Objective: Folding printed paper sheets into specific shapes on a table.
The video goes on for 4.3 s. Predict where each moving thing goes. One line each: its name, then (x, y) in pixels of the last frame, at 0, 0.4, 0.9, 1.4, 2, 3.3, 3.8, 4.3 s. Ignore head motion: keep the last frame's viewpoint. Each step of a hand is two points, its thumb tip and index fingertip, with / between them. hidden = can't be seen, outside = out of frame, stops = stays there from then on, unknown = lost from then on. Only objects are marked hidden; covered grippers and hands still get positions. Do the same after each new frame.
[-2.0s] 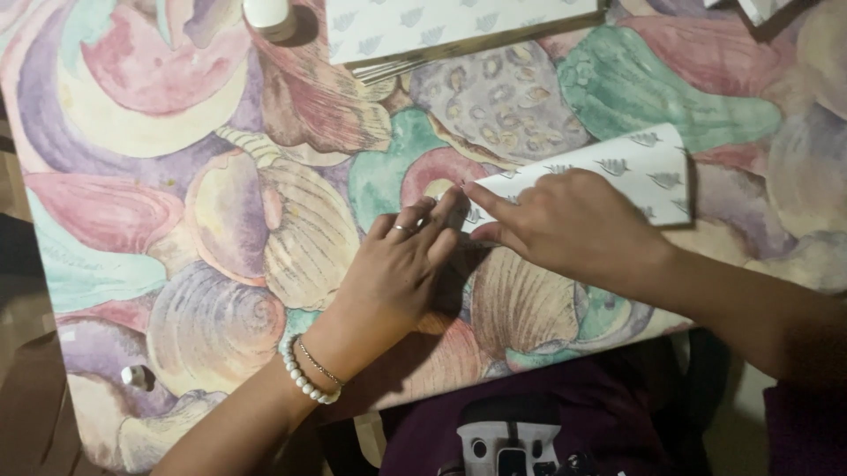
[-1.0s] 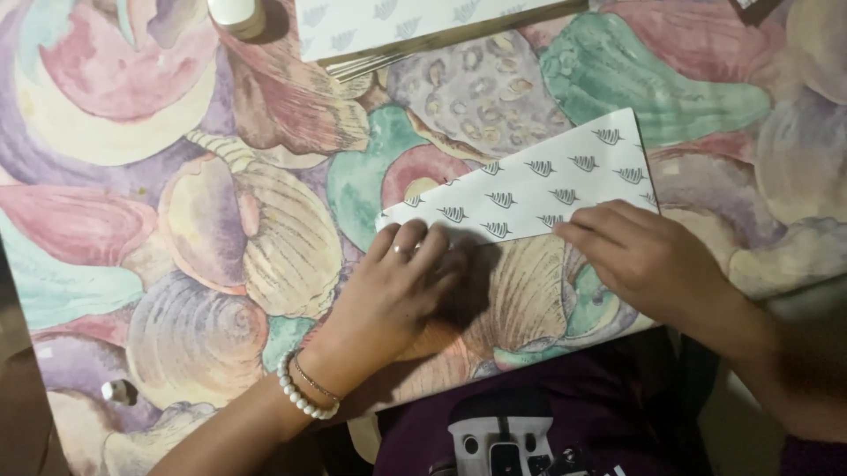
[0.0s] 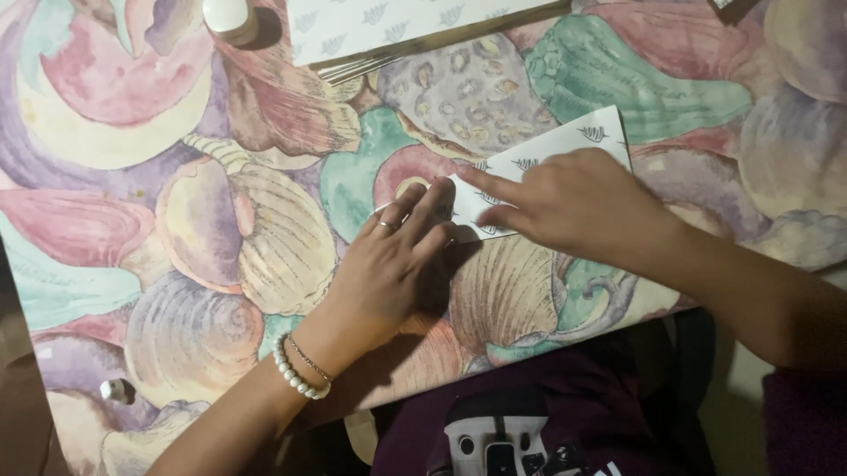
folded leaf-print paper cone: (516, 178) (527, 185) (536, 188) (535, 189) (517, 209) (513, 195) (537, 195) (539, 192)
left hand: (408, 264)/(449, 231) (409, 270)/(468, 238) (446, 288)/(481, 240) (475, 300)/(480, 248) (470, 302)/(498, 230) (414, 250)/(426, 201) (425, 237)/(433, 205) (431, 237)/(440, 191)
right hand: (494, 224)/(472, 166) (617, 137)/(622, 116) (601, 240)/(552, 225) (577, 257)/(546, 203) (524, 177)/(514, 155) (526, 188)/(512, 158) (580, 189)/(592, 179) (576, 242)/(573, 221)

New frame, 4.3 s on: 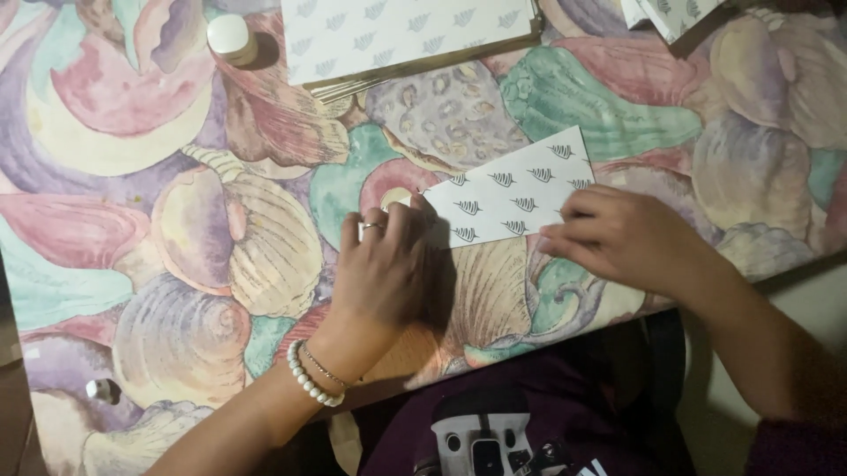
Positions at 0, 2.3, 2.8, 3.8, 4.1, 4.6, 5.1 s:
folded leaf-print paper cone: (500, 198) outside stops
bunch of leaf-print paper sheets: (408, 29) (408, 29) outside outside outside outside (363, 7)
left hand: (410, 244)/(419, 202) (337, 126)/(331, 157) (304, 21)/outside (354, 53)/(343, 12) (329, 51)/(323, 4) (325, 56)/(338, 83) (336, 51)/(343, 47)
right hand: (544, 249)/(542, 230) (443, 21)/outside (428, 30)/(417, 34) (411, 51)/(405, 44) (409, 6)/(418, 22) (414, 9)/(424, 8) (409, 16)/(415, 12)

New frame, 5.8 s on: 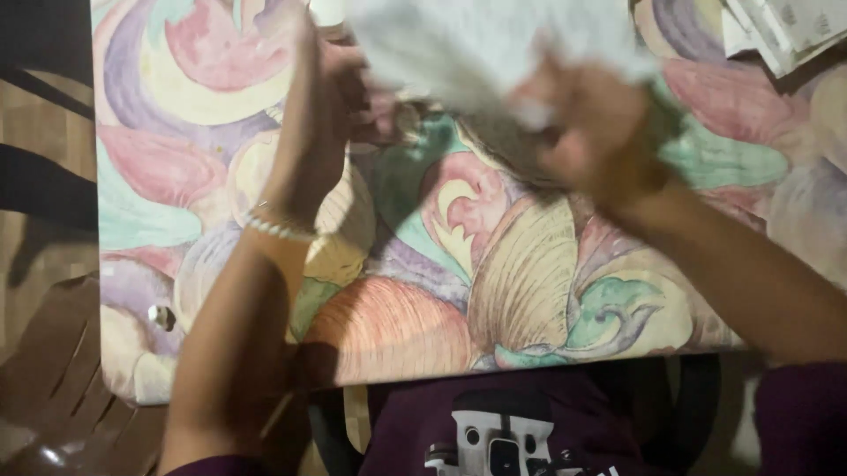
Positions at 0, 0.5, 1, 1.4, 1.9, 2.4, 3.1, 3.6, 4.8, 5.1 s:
bunch of leaf-print paper sheets: (483, 46) (461, 108) (445, 88) (451, 87) (441, 101) (447, 97) (444, 100) (440, 107) (440, 81) (417, 86)
left hand: (311, 57)/(364, 51) (368, 129)/(366, 103) (334, 126)/(334, 130) (322, 135)/(327, 128) (311, 131)/(317, 123) (314, 132)/(321, 120) (316, 133)/(314, 107) (308, 135)/(308, 110) (327, 140)/(317, 108) (321, 129)/(326, 112)
right hand: (508, 110)/(528, 69) (554, 113)/outside (565, 109)/(618, 23) (552, 114)/(627, 19) (538, 122)/(616, 16) (540, 122)/(597, 39) (523, 140)/(549, 70) (509, 141)/(544, 109) (575, 62)/outside (501, 74)/outside

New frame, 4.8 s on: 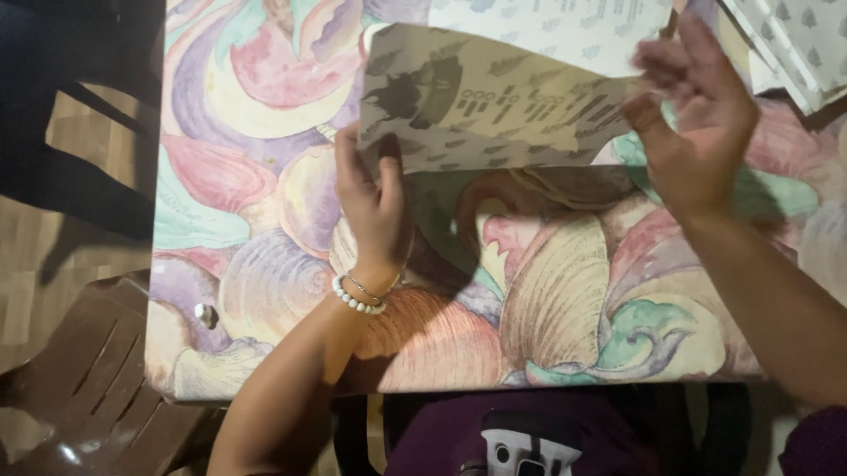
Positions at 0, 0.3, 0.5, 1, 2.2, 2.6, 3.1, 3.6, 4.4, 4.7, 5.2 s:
bunch of leaf-print paper sheets: (496, 106) (478, 110) (476, 110) (480, 106) (533, 257) (525, 253) (524, 256) (518, 254) (516, 254) (515, 252) (509, 242)
left hand: (386, 155)/(380, 127) (383, 145)/(389, 131) (379, 137)/(384, 131) (379, 143)/(383, 127) (414, 230)/(399, 194) (423, 173)/(433, 172) (418, 177)/(432, 179) (406, 188)/(426, 181) (405, 184)/(422, 184) (414, 175)/(417, 181) (432, 161)/(424, 142)
right hand: (625, 93)/(671, 23) (552, 103)/(568, 23) (568, 76)/(547, 68) (560, 77)/(545, 39) (550, 169)/(541, 171) (535, 172)/(536, 169) (531, 176)/(530, 171) (530, 175)/(528, 166) (532, 174)/(529, 167) (497, 176)/(492, 161) (489, 170)/(492, 171)

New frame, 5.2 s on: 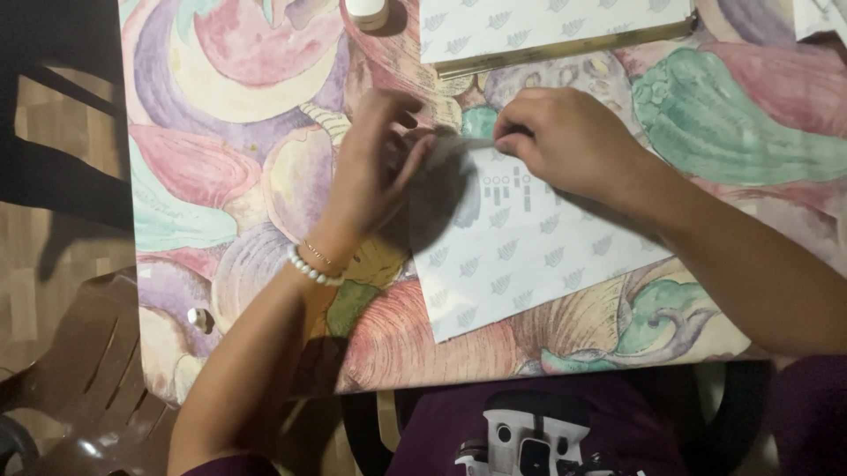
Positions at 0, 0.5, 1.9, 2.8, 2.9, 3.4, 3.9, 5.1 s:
bunch of leaf-print paper sheets: (523, 225) (535, 206) (533, 239) (530, 245) (529, 246) (535, 246) (548, 240) (539, 241)
left hand: (434, 140)/(423, 117) (430, 150)/(440, 151) (439, 161)/(436, 165) (443, 168)/(429, 180) (436, 173)/(426, 177) (452, 201)/(479, 160) (473, 202)/(486, 152) (490, 211)/(505, 158)
right hand: (498, 145)/(500, 145) (516, 123)/(512, 122) (522, 154)/(508, 158) (509, 168)/(488, 163) (509, 167)/(486, 163) (506, 168)/(501, 171) (631, 174)/(599, 159) (650, 175)/(578, 161)

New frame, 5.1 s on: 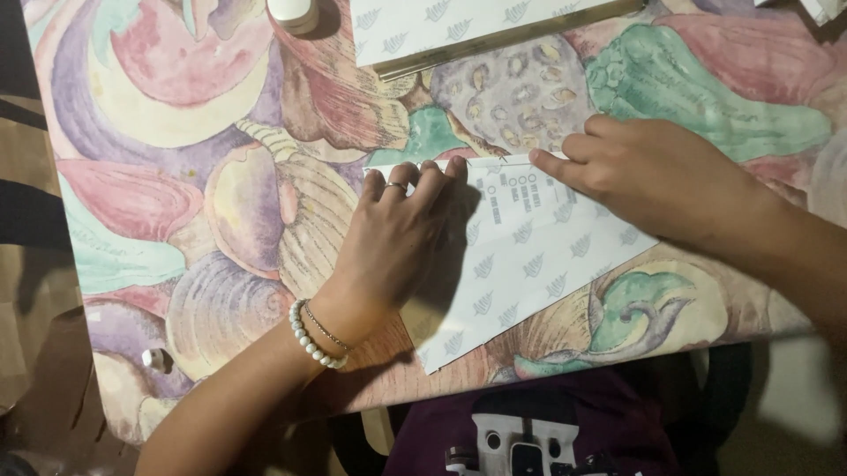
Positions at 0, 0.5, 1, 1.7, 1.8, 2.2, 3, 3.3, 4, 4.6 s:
bunch of leaf-print paper sheets: (503, 241) (504, 241) (508, 241) (510, 239) (510, 238) (511, 240) (500, 239) (500, 239) (515, 233) (616, 122)
left hand: (449, 214)/(458, 158) (436, 213)/(456, 161) (432, 229)/(480, 167) (464, 207)/(496, 159) (474, 204)/(504, 149) (480, 202)/(502, 155) (420, 207)/(442, 169) (438, 211)/(444, 156) (510, 169)/(522, 128) (540, 132)/(518, 134)
right hand: (613, 161)/(538, 151) (607, 165)/(489, 149) (639, 165)/(555, 148) (624, 163)/(536, 147) (617, 161)/(537, 148) (696, 165)/(649, 151) (632, 161)/(554, 143) (692, 167)/(626, 150) (751, 106)/(726, 87) (794, 109)/outside

